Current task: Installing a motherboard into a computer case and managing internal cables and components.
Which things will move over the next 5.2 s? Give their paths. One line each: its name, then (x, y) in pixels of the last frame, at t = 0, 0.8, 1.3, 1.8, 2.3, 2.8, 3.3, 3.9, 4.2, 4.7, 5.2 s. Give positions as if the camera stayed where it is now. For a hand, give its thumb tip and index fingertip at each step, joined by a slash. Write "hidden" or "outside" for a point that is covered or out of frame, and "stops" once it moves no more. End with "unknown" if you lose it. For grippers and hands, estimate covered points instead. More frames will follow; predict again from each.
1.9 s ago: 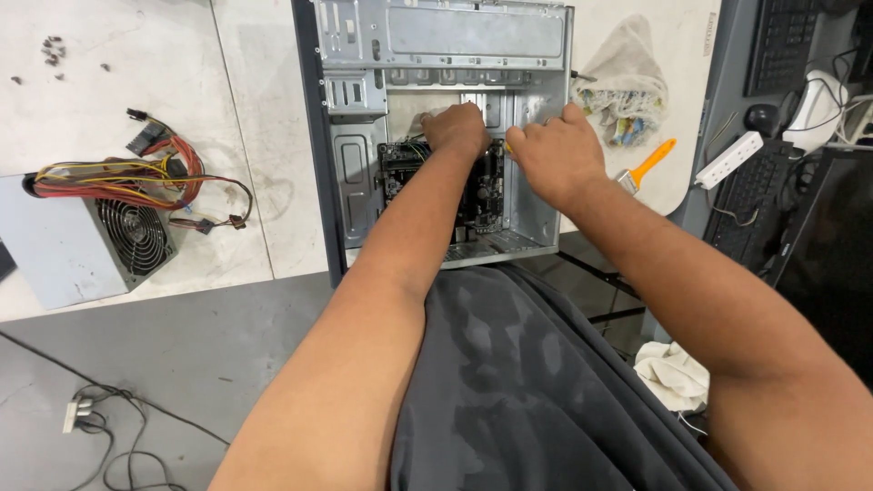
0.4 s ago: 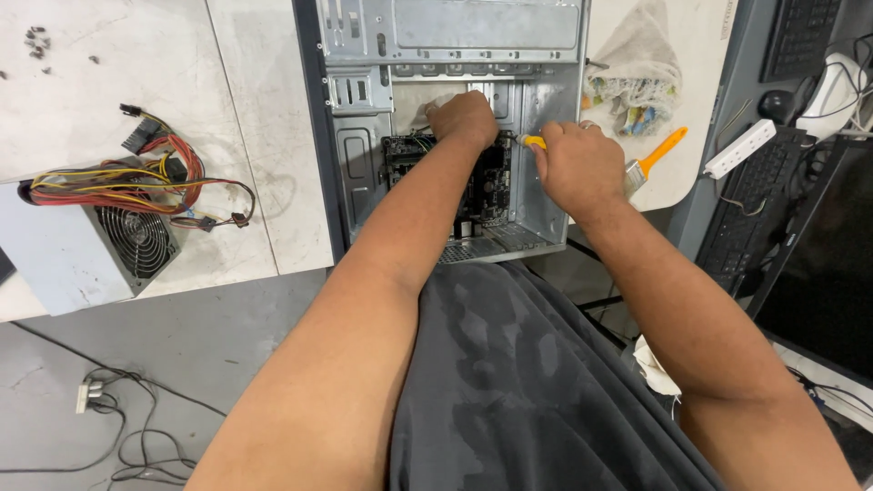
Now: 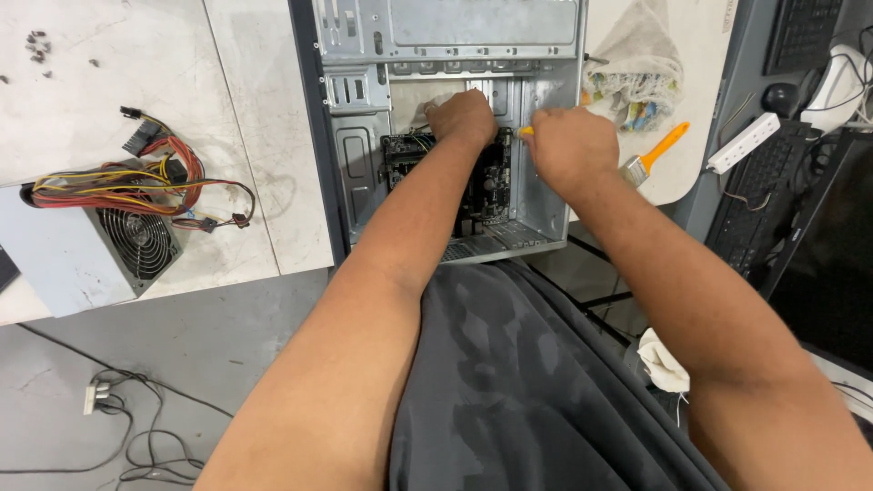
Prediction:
yellow-handled screwdriver: (527, 131) (530, 135) (585, 133) (614, 189) (579, 167) (582, 160) stops
left hand: (472, 119)/(480, 128) (477, 127)/(481, 133) (477, 126)/(482, 136) (505, 122)/(498, 126) (349, 256)/(375, 262) (349, 298)/(344, 282) (266, 286)/(279, 268) (395, 238)/(404, 227) stops
right hand: (529, 131)/(541, 132) (528, 138)/(550, 142) (597, 144)/(598, 161) (638, 206)/(616, 213) (591, 172)/(596, 192) (483, 125)/(493, 129) (494, 176)/(492, 168) (481, 197)/(479, 193) (477, 201)/(475, 194) stops

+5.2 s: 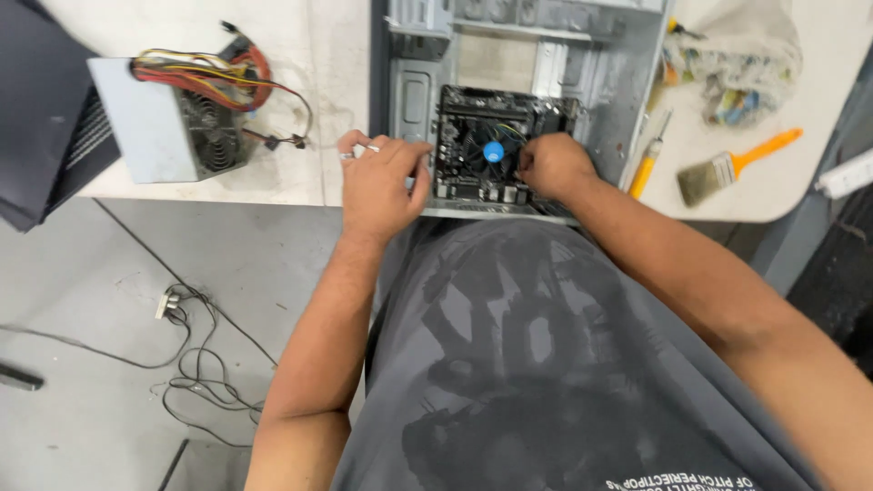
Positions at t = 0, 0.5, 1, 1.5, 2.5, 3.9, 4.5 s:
yellow-handled screwdriver: (651, 157) (651, 157) (651, 157) (651, 157) (663, 151) (659, 139) (659, 139)
left hand: (425, 161)/(433, 150) outside outside outside (349, 103)/(350, 91) outside outside
right hand: (523, 175)/(525, 170) (542, 201)/(548, 206) (547, 184)/(549, 195) (548, 180)/(557, 193) (677, 154)/(660, 164) (635, 187)/(618, 204) (573, 254)/(557, 268)

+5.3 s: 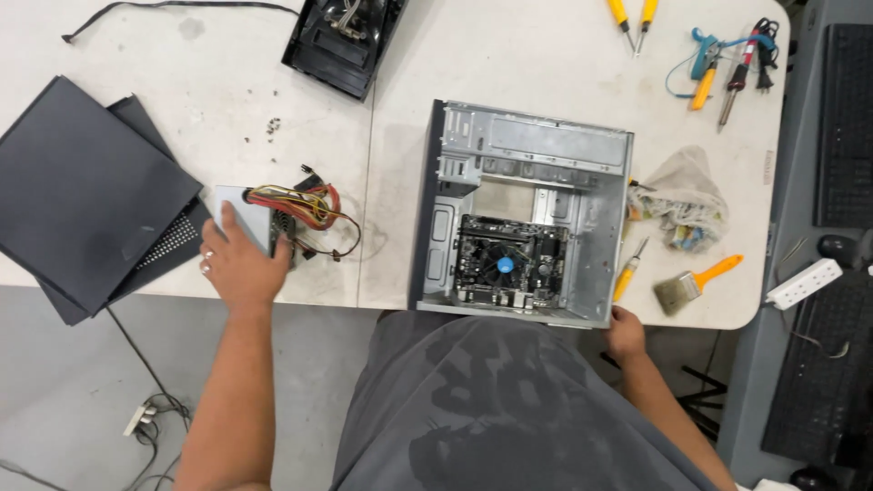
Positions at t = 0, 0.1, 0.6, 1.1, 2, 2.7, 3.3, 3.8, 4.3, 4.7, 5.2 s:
open metal computer case: (522, 214) (522, 214) (524, 215) (520, 214) (522, 221) (519, 225) (519, 220) (527, 232) stops
black front panel with wires: (345, 33) (345, 33) (345, 33) (345, 33) (345, 33) outside outside outside (577, 42) (564, 39) (568, 44)
left hand: (285, 242)/(222, 205) (283, 241)/(220, 207) (449, 256)/(420, 231) (346, 241)/(335, 236) (284, 243)/(214, 213) (342, 71)/(329, 84) (316, 75)/(298, 39) (325, 53)/outside (383, 69)/(388, 21) (377, 63)/(387, 16) (378, 100)/(376, 40)
right hand: (606, 310)/(603, 310) (610, 309)/(606, 311) (615, 246)/(616, 240) (601, 250)/(605, 245) (600, 251)/(605, 236) (603, 246)/(608, 233) (603, 243)/(611, 228) (597, 101)/(641, 42) (785, 60)/(790, 47) (718, 153)/(726, 121) (607, 218)/(631, 165)

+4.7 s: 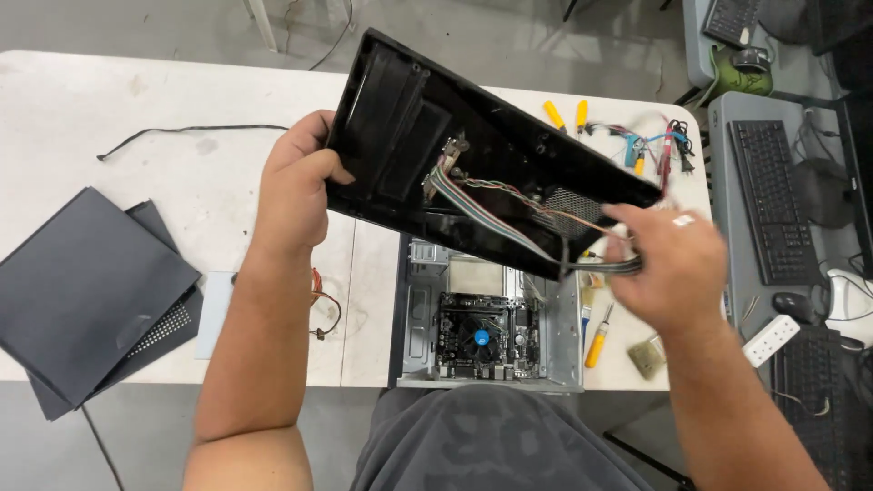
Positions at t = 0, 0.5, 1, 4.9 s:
left hand: (344, 179)/(351, 149) (346, 204)/(344, 164) (377, 214)/(371, 175) (719, 440)/(711, 344)
right hand: (612, 232)/(613, 208) (544, 287)/(557, 244) (532, 253)/(533, 250) unknown

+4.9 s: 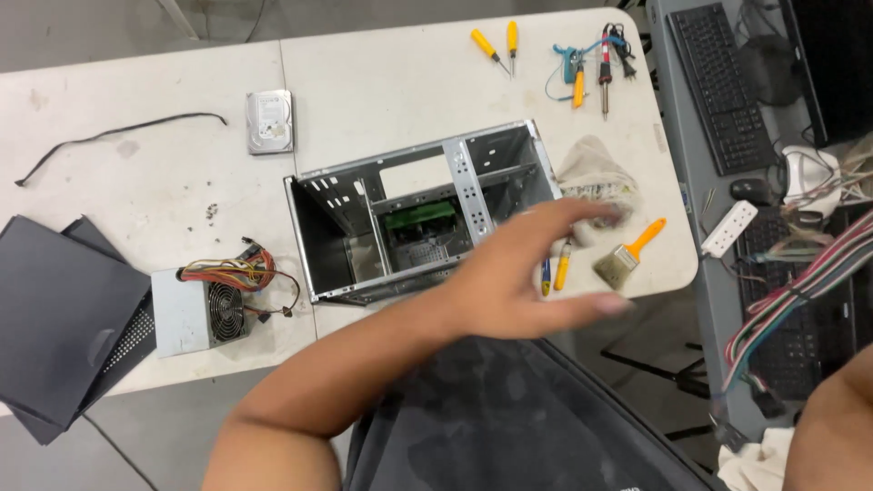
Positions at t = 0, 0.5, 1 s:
black front panel with wires: hidden outside (754, 45)
left hand: (606, 305)/(601, 219) (646, 128)/(631, 134) (531, 178)/(499, 189)

